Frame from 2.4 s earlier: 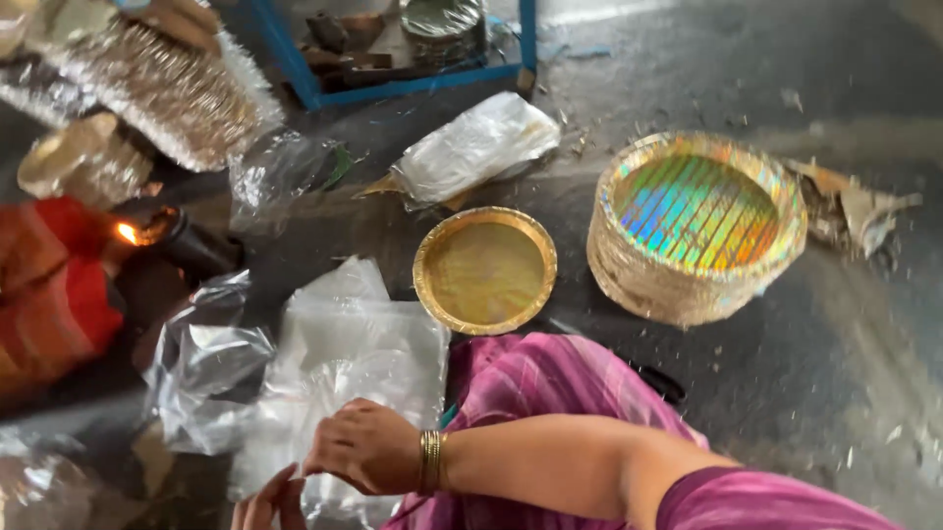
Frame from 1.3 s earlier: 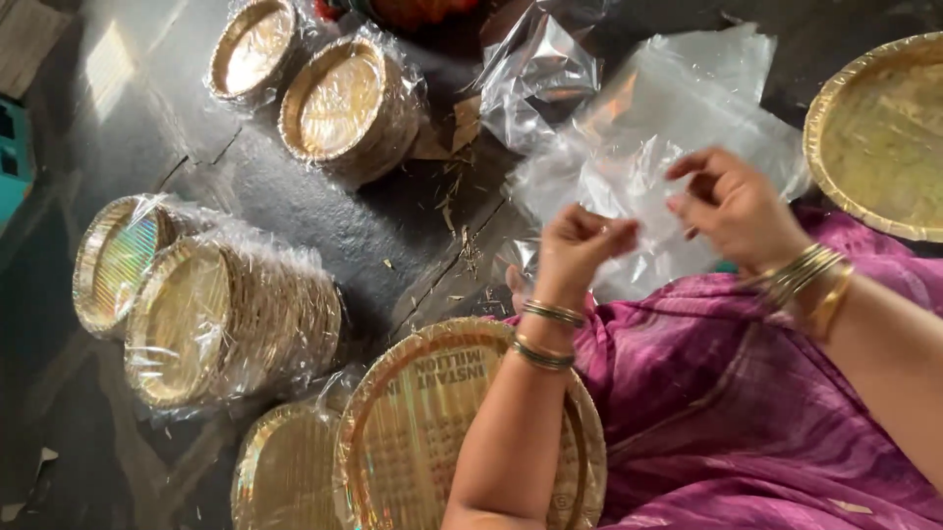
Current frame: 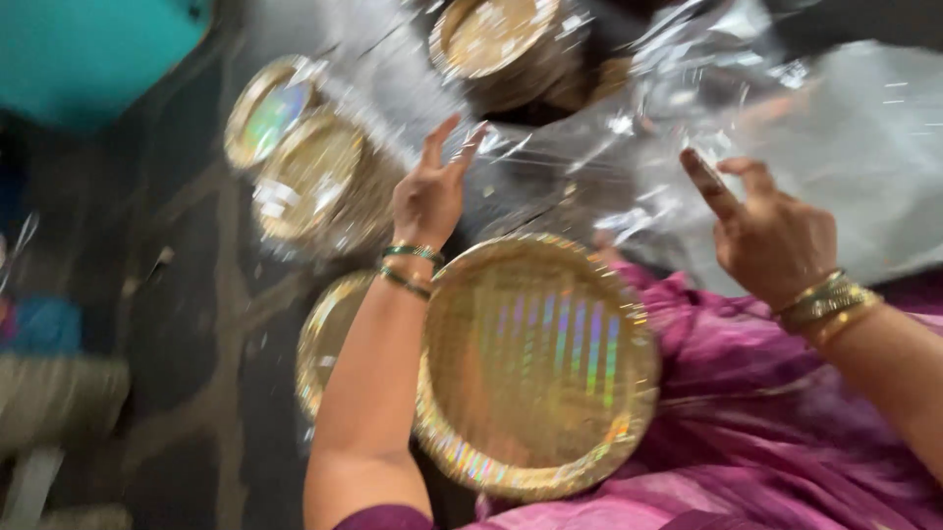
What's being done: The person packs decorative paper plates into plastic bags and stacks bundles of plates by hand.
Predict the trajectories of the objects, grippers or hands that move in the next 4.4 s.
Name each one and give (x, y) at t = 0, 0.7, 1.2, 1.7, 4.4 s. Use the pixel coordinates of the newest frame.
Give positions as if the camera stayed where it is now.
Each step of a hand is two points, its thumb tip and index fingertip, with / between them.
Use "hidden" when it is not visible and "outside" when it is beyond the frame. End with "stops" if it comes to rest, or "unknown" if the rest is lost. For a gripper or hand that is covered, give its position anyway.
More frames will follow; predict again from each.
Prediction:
stack of holographic gold paper plates: (530, 365) (564, 374) (680, 319) (720, 323) (431, 286)
clear plastic bag: (582, 155) (615, 298) (772, 315) (792, 338) (439, 299)
left hand: (442, 171)/(485, 128) (452, 328)/(458, 289) unknown
right hand: (724, 208)/(680, 157) (755, 400)/(725, 348) (801, 290)/(821, 291) (935, 489)/outside unknown

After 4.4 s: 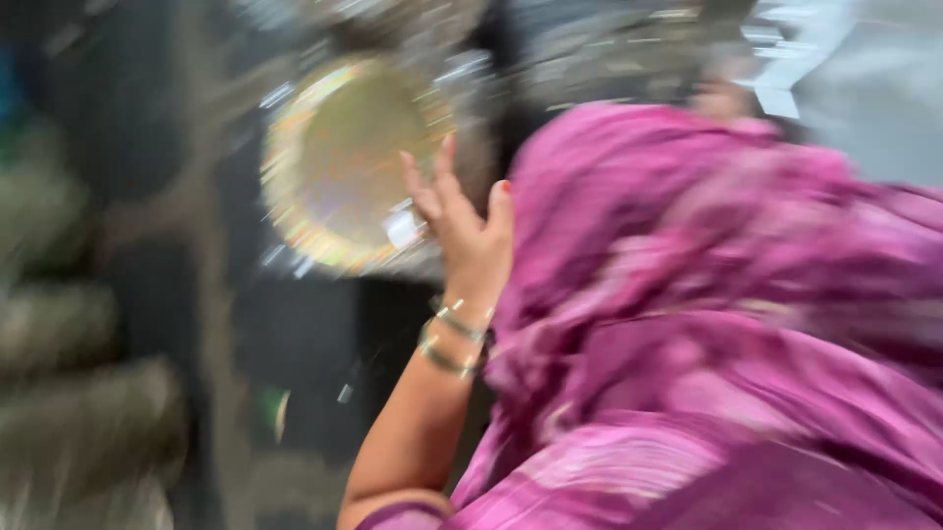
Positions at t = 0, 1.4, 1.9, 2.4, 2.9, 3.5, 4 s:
stack of holographic gold paper plates: (361, 166) hidden (396, 201) stops
clear plastic bag: (368, 169) hidden (400, 201) stops
left hand: (501, 190)/(438, 142) (754, 153)/(774, 128) outside outside outside outside outside

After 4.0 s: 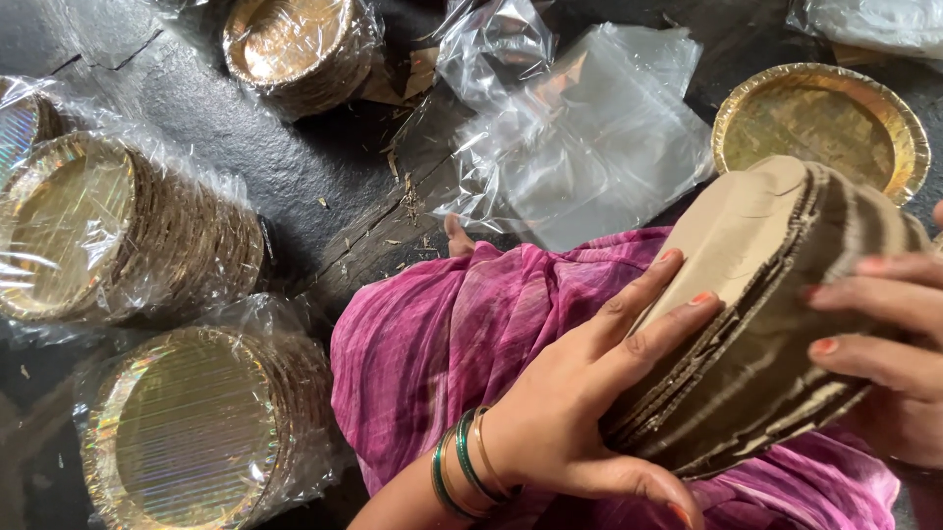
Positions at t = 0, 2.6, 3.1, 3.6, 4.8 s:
stack of holographic gold paper plates: (766, 312) (552, 193) (460, 304) (436, 365) (406, 397)
plain gold paper plate: (821, 132) (821, 132) (821, 132) (888, 124) (610, 182)
right hand: (787, 373)/(822, 337) (703, 333)/(697, 305) (596, 301)/(566, 282) (774, 171)/(793, 159) (628, 211)/(606, 192)

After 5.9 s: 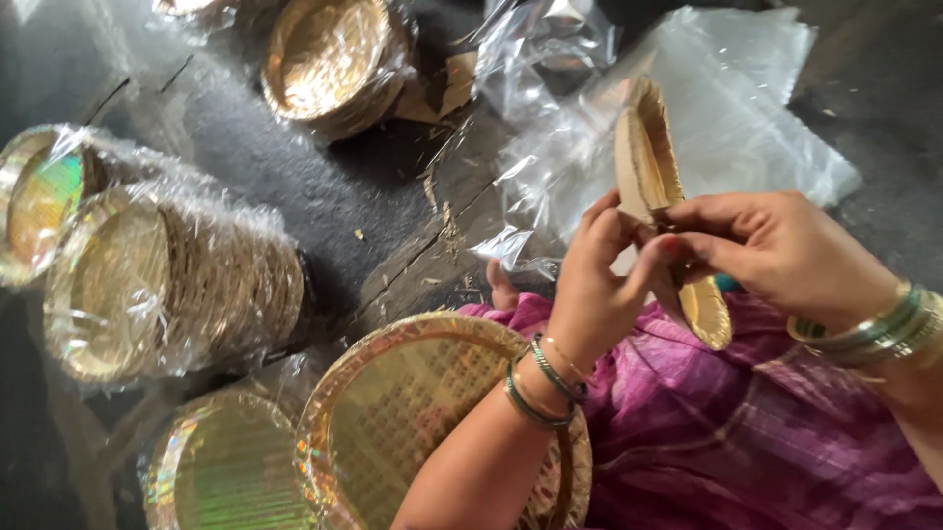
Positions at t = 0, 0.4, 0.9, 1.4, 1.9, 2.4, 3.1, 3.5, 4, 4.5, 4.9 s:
plain gold paper plate: (670, 213) (677, 211) (665, 204) (661, 207) (645, 214) (642, 219) (646, 212) (639, 212) (646, 203) (661, 197) (645, 183)
plain gold paper plate: (648, 213) (638, 218) (663, 199) (658, 204) (651, 209) (648, 214) (649, 207) (640, 205) (642, 202) (640, 208) (642, 188)
left hand: (664, 244)/(643, 240) (626, 234)/(610, 206) (649, 237)/(647, 218) (648, 237)/(650, 220) (641, 233)/(643, 212) (640, 237)/(641, 212) (651, 241)/(637, 226) (649, 232)/(627, 227) (641, 226)/(630, 225) (616, 227)/(613, 221) (650, 234)/(637, 218)
right hand: (690, 246)/(662, 225) (701, 226)/(680, 203) (686, 231)/(664, 218) (691, 243)/(665, 220) (694, 241)/(669, 216) (694, 233)/(671, 221) (682, 231)/(660, 202) (666, 236)/(652, 190) (673, 221)/(656, 177) (697, 193)/(684, 159) (659, 220)/(653, 191)

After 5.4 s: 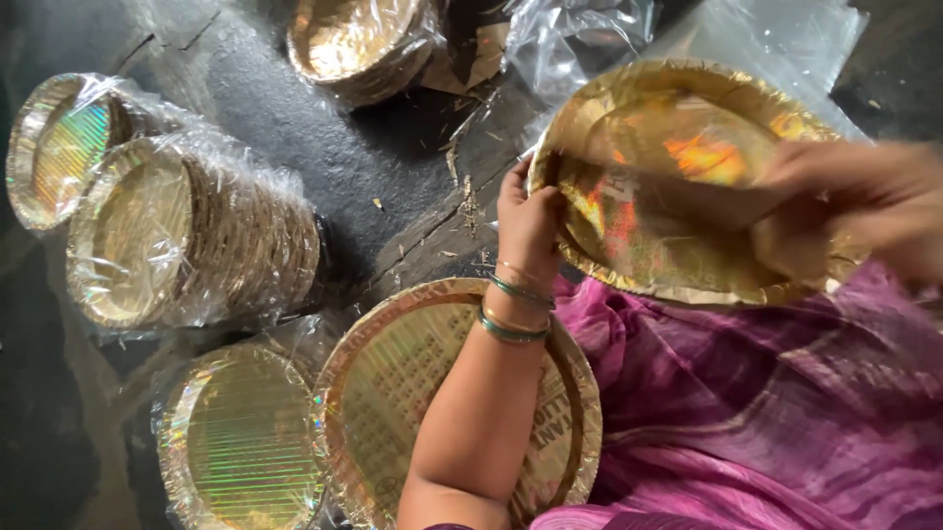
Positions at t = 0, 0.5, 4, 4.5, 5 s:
stack of holographic gold paper plates: (457, 415) (457, 415) (371, 403) (455, 307) (469, 279)
plain gold paper plate: (707, 177) (910, 37) hidden hidden hidden
plain gold paper plate: (670, 191) (660, 148) (537, 315) hidden hidden
left hand: (561, 194)/(543, 157) (551, 168)/(526, 129) (116, 469)/(107, 454) (294, 379)/(270, 355) (324, 335)/(289, 303)
right hand: (778, 227)/(738, 214) outside (591, 294)/(591, 267) (581, 275)/(578, 233) (613, 287)/(585, 224)

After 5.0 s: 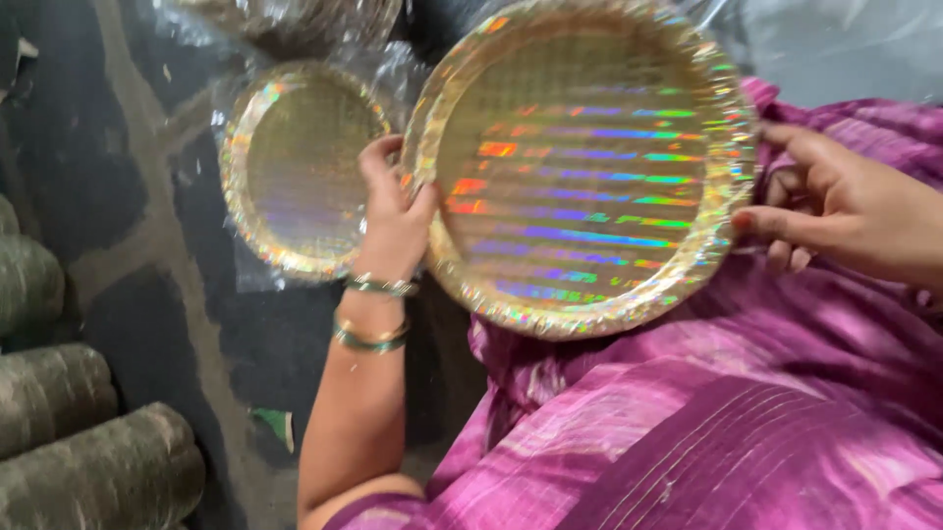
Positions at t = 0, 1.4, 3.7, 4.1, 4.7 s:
stack of holographic gold paper plates: (582, 166) (531, 187) stops
left hand: (428, 181)/(399, 136) outside outside outside (414, 77)/(395, 39)
right hand: (760, 211)/(748, 133) outside unknown

